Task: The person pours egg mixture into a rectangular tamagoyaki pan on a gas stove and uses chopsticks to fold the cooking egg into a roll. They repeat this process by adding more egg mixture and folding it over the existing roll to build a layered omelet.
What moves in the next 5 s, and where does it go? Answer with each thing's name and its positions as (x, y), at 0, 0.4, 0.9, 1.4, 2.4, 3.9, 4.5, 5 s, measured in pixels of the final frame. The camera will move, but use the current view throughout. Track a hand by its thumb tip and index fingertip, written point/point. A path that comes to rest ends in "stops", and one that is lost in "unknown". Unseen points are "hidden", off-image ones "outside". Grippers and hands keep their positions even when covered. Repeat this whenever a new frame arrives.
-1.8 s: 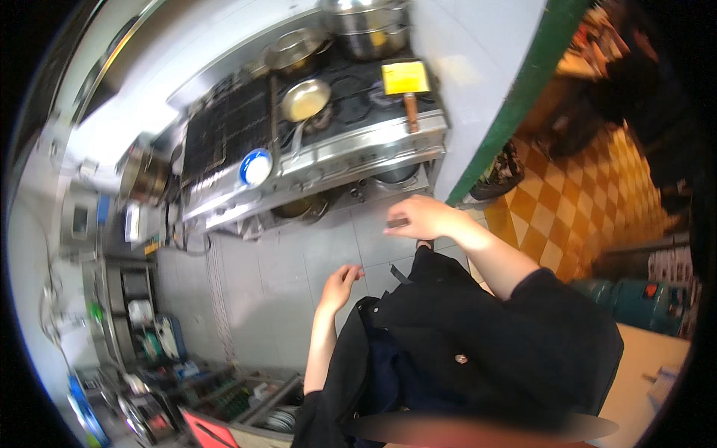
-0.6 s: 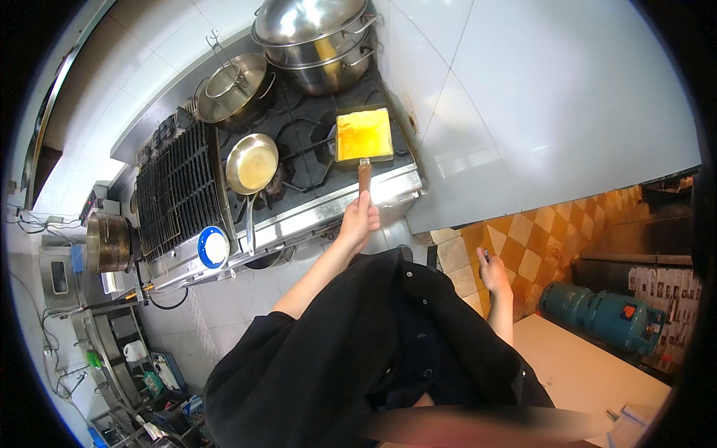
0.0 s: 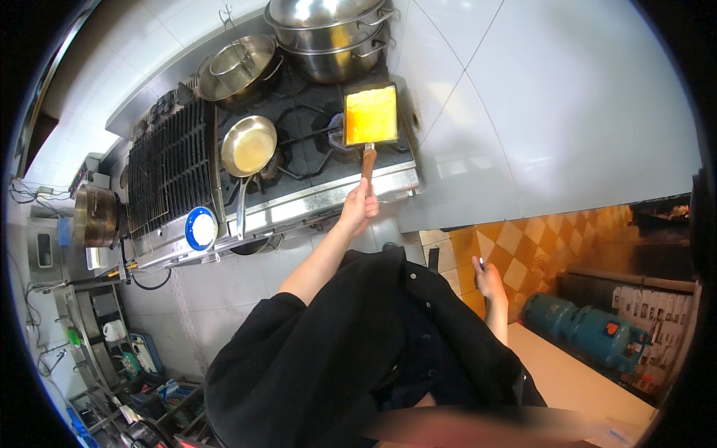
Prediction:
rectangular tamagoyaki pan with wooden handle: (371, 118) (362, 117) (364, 121) (373, 124) (280, 205) (261, 211) (250, 210) (258, 210)
pair of black chopsticks: (481, 264) (487, 272) (489, 265) (488, 271) (340, 164) (368, 144) (387, 189) (383, 178)
yellow omelet: (371, 115) (362, 115) (364, 120) (374, 123) (276, 205) (248, 218) (224, 235) (253, 224)
left hand: (364, 179)/(370, 190) (367, 171)/(375, 182) (369, 168)/(379, 179) (372, 174)/(380, 183) (336, 253)/(339, 255) (316, 271)/(315, 277) (309, 265)/(309, 283) (317, 261)/(316, 268)
right hand: (474, 258)/(478, 277) (481, 263)/(483, 282) (483, 258)/(484, 276) (483, 262)/(484, 282) (318, 139)/(343, 157) (419, 112)/(397, 132) (438, 164)/(411, 187) (432, 148)/(411, 171)

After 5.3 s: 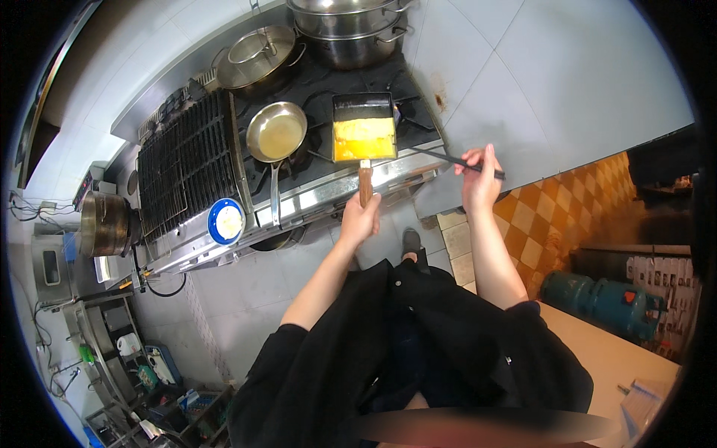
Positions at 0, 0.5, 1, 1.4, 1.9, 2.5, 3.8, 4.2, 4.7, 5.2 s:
rectangular tamagoyaki pan with wooden handle: (364, 129) (376, 105) (382, 118) (375, 142) (372, 144) (367, 144) (358, 142) (370, 149) (375, 143) (376, 148)
pair of black chopsticks: (457, 161) (473, 188) (479, 130) (435, 129) (445, 135) (442, 133) (444, 125) (420, 148) (423, 139) (433, 134)
yellow omelet: (364, 138) (377, 113) (382, 127) (377, 150) (373, 157) (369, 155) (360, 148) (370, 160) (376, 156) (377, 159)
left hand: (379, 195)/(375, 206) (390, 156)/(387, 165) (391, 180)/(385, 190) (396, 221)/(395, 228) (390, 230)/(387, 238) (387, 229)/(383, 237) (371, 219)/(368, 235) (383, 230)/(378, 239) (388, 232)/(384, 241) (389, 237)/(385, 244)
right hand: (493, 147)/(474, 161) (509, 186)/(486, 194) (511, 105)/(487, 131) (446, 98)/(444, 121) (486, 103)/(472, 123) (482, 103)/(467, 123) (501, 90)/(476, 118) (461, 119)/(445, 139) (472, 115)/(453, 130) (477, 117)/(457, 132)

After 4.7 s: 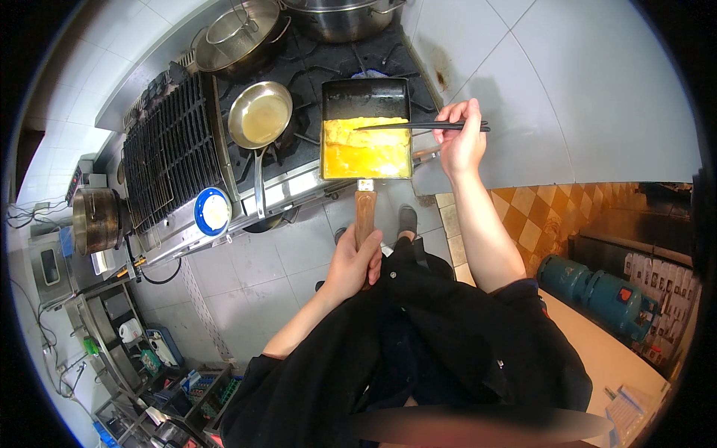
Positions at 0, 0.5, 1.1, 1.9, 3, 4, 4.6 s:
rectangular tamagoyaki pan with wooden handle: (366, 131) (369, 144) (360, 152) (338, 150) (352, 131) (381, 112) (384, 88)
pair of black chopsticks: (421, 127) (433, 122) (421, 111) (431, 134) (431, 111) (476, 144) (485, 176)
yellow omelet: (366, 147) (369, 157) (360, 167) (337, 170) (357, 155) (375, 144) (384, 113)
left hand: (379, 232)/(375, 240) (380, 236)/(376, 243) (380, 240)/(375, 246) (381, 233)/(377, 238) (379, 236)/(378, 241) (376, 218)/(374, 225) (383, 157)/(381, 167)
right hand: (479, 101)/(456, 117) (486, 105)/(461, 121) (463, 74)/(445, 102) (462, 91)/(451, 125) (492, 83)/(470, 108) (566, 150)/(522, 158) (542, 194)/(505, 196)

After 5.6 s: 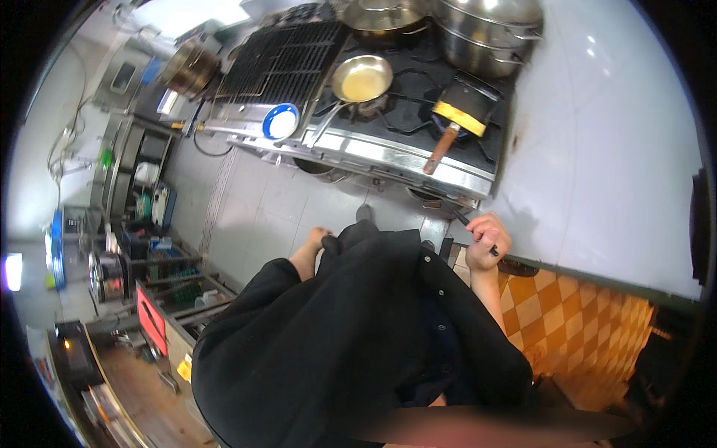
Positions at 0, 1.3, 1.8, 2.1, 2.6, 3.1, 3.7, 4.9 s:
rectangular tamagoyaki pan with wooden handle: (466, 106) (468, 87) (502, 109) (501, 111) (506, 127) (505, 126) (497, 123) (331, 95)
pair of black chopsticks: (468, 224) (479, 242) (501, 252) (513, 277) (537, 314) (536, 307) (539, 320) (421, 96)
yellow omelet: (460, 119) (464, 101) (495, 122) (494, 126) (503, 141) (502, 143) (492, 137) (317, 115)
left hand: (329, 232)/(329, 238) (450, 168)/(451, 181) (462, 167)/(463, 180) (466, 167)/(469, 180) (474, 182)/(477, 194) (474, 185)/(478, 196) (477, 160)/(475, 170) (335, 193)/(329, 192)
right hand: (494, 225)/(478, 238) (509, 262)/(484, 265) (529, 268)/(506, 274) (539, 311)/(517, 305) (562, 352)/(536, 340) (575, 350)/(545, 341) (576, 367)/(548, 350) (451, 47)/(438, 86)

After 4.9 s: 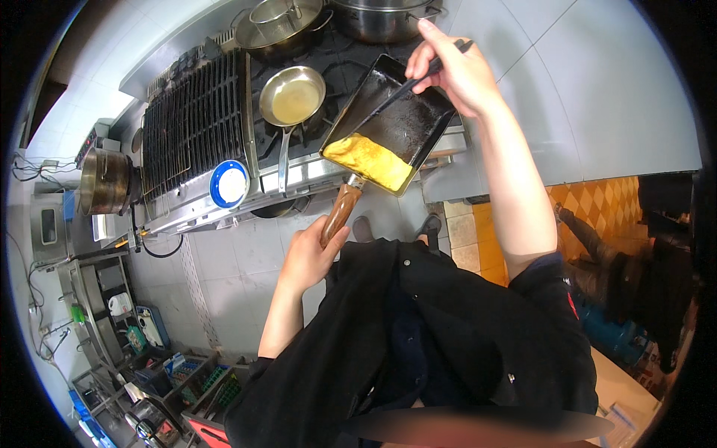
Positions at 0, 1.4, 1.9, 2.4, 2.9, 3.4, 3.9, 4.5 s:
rectangular tamagoyaki pan with wooden handle: (388, 127) (421, 133) (416, 124) (409, 120) (407, 126) (419, 137) (428, 139) (418, 104)
pair of black chopsticks: (408, 87) (441, 155) (456, 150) (479, 154) (444, 132) (444, 134) (475, 152) (497, 158)
yellow omelet: (369, 161) (401, 151) (411, 140) (404, 123) (413, 113) (421, 117) (433, 120) (418, 90)
left hand: (347, 230)/(336, 233) (361, 228)/(351, 241) (362, 215)/(354, 229) (362, 209)/(354, 223) (361, 213)/(353, 227) (373, 219)/(366, 231) (380, 217)/(370, 232) (399, 168)/(393, 182)
right hand: (425, 24)/(419, 70) (450, 139)/(444, 157) (470, 138)/(462, 158) (487, 132)/(473, 152) (461, 123)/(451, 132) (454, 121)/(443, 130) (482, 135)/(472, 145) (512, 154)/(498, 160)

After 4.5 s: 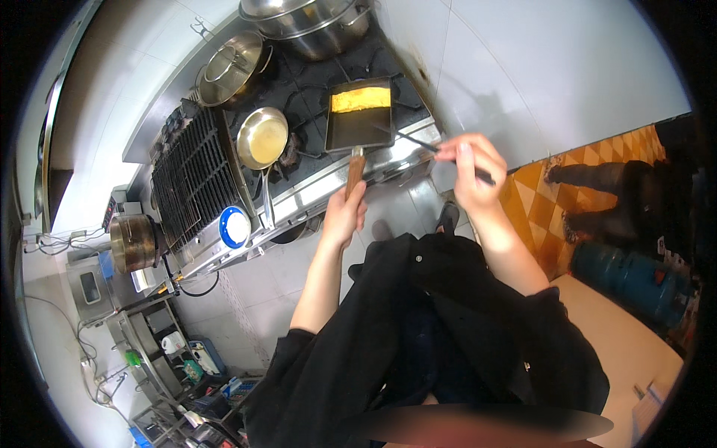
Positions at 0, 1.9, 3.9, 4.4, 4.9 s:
rectangular tamagoyaki pan with wooden handle: (360, 116) (356, 89) stops
pair of black chopsticks: (441, 153) outside hidden (616, 149) (623, 152)
yellow omelet: (361, 100) (349, 71) stops
clear plastic pitcher of egg mixture: hidden hidden (300, 96) (298, 96) (293, 71)

